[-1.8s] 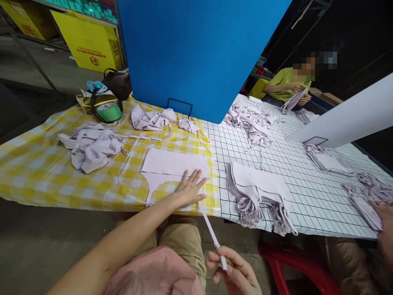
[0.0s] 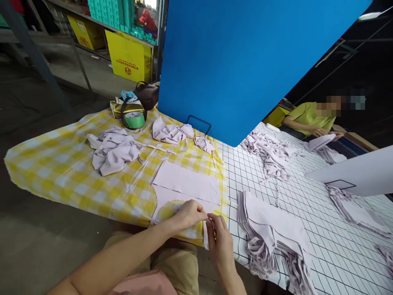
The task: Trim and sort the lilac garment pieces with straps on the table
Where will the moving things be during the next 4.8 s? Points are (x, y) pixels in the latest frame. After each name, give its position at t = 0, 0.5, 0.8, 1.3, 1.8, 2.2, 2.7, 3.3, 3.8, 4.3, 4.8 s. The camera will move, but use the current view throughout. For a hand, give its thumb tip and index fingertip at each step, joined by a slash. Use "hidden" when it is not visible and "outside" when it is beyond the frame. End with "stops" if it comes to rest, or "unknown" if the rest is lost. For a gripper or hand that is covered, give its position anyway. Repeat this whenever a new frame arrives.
lilac garment piece with straps: (187, 187) (188, 181) (187, 180) (187, 178) (186, 178) (186, 178) (187, 179) (189, 188) (187, 186) (184, 186) (182, 184)
left hand: (205, 217)/(204, 223) (199, 197)/(200, 196) (201, 199)/(200, 196) (202, 194)/(201, 194) (202, 193)/(201, 194) (200, 192)/(201, 195) (198, 202)/(200, 199) (168, 186)/(174, 173) unknown
right hand: (208, 222)/(205, 218) (209, 197)/(207, 202) (207, 194)/(205, 199) (208, 194)/(205, 197) (210, 194)/(206, 198) (206, 193)/(203, 197) (213, 218)/(213, 215) (158, 254)/(160, 241) (159, 273)/(152, 280) (176, 267)/(172, 251) (177, 200)/(175, 210)

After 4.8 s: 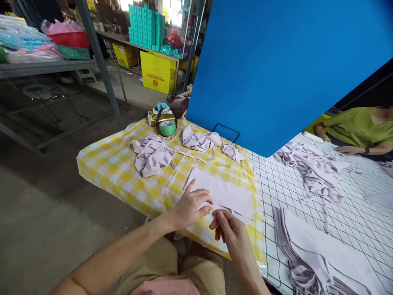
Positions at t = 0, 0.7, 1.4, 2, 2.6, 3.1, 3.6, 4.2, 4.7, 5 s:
lilac garment piece with straps: (219, 194) (219, 194) (218, 193) (219, 191) (218, 187) (219, 185) (219, 185) (220, 185) (220, 194) (222, 195)
left hand: (211, 205)/(212, 205) (203, 205)/(203, 209) (207, 212)/(204, 217) (206, 200)/(207, 201) (206, 194)/(208, 195) (206, 194)/(207, 195) (207, 194)/(207, 196) (206, 192)/(205, 195) (201, 193)/(203, 193) (197, 188)/(200, 189)
right hand: (218, 210)/(212, 219) (212, 216)/(211, 226) (208, 218)/(209, 212) (214, 202)/(212, 207) (213, 196)/(211, 201) (216, 196)/(211, 199) (216, 195)/(211, 200) (211, 193)/(206, 195) (205, 217)/(202, 226) (196, 234)/(190, 231)

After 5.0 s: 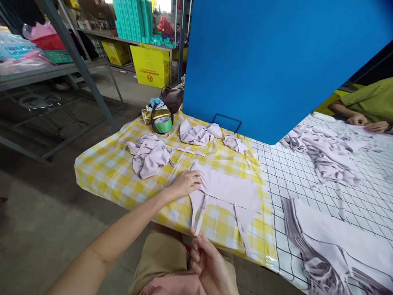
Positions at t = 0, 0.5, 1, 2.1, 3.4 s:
lilac garment piece with straps: (225, 191) (223, 189) (220, 188) (231, 198) outside
left hand: (198, 185)/(202, 186) (204, 183)/(208, 170) (194, 168)/(190, 166) (187, 189)/(199, 189) (357, 246)/(353, 236)
right hand: (199, 235)/(193, 231) (236, 201)/(233, 191) (252, 186)/(254, 189) (276, 226)/(273, 225) outside

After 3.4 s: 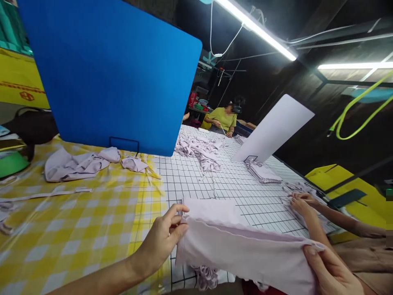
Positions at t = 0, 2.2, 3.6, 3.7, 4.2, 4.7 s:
lilac garment piece with straps: (243, 256) hidden (181, 227) stops
lilac garment piece with straps: hidden outside (83, 253) (86, 241) (84, 255) (75, 260)
left hand: (188, 224)/(190, 215) (33, 219)/(43, 216) (53, 226)/(51, 233) (37, 221)/(42, 225) (16, 248)/(21, 247) (13, 258)/(25, 250)
right hand: (302, 245)/(295, 239) (132, 204)/(135, 200) (110, 236)/(116, 242) (118, 229)/(127, 234) (123, 244)/(128, 246) (106, 250)/(107, 251)

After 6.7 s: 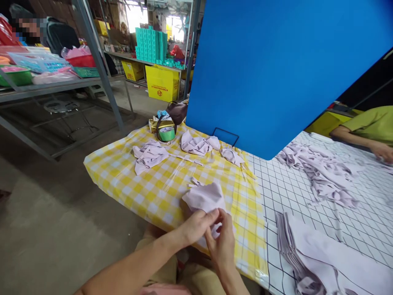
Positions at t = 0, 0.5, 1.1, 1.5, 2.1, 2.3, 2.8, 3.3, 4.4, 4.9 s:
lilac garment piece with straps: (206, 202) (222, 231) (240, 239) (233, 255) (214, 208) (209, 196) (249, 229) (241, 197) (272, 234) (287, 253)
left hand: (219, 211)/(223, 218) (208, 211)/(214, 191) (246, 214)/(246, 218) (220, 251)/(211, 246) unknown
right hand: (211, 221)/(216, 212) (236, 234)/(232, 232) (246, 247)/(243, 242) (259, 234)/(262, 249) (276, 222)/(272, 219) (235, 209)/(235, 188) (312, 212)/(301, 216) (304, 203)/(294, 213) (274, 192)/(273, 204) outside

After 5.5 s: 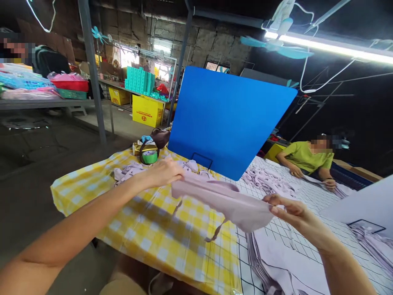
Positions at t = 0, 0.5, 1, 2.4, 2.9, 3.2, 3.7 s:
lilac garment piece with straps: (222, 202) (218, 195) (203, 229) (194, 236) (186, 221) (188, 218) (189, 222)
left hand: (184, 179)/(180, 182) (178, 181)/(175, 182) (172, 203)/(168, 206) (178, 195)/(176, 197) (171, 185)/(175, 179) (159, 163)/(164, 157) (192, 216)/(196, 205)
right hand: (266, 207)/(266, 214) (257, 211)/(256, 215) (242, 231)/(241, 239) (238, 225)/(238, 231) (248, 210)/(247, 216) (247, 207)/(247, 212) (217, 213)/(215, 212)

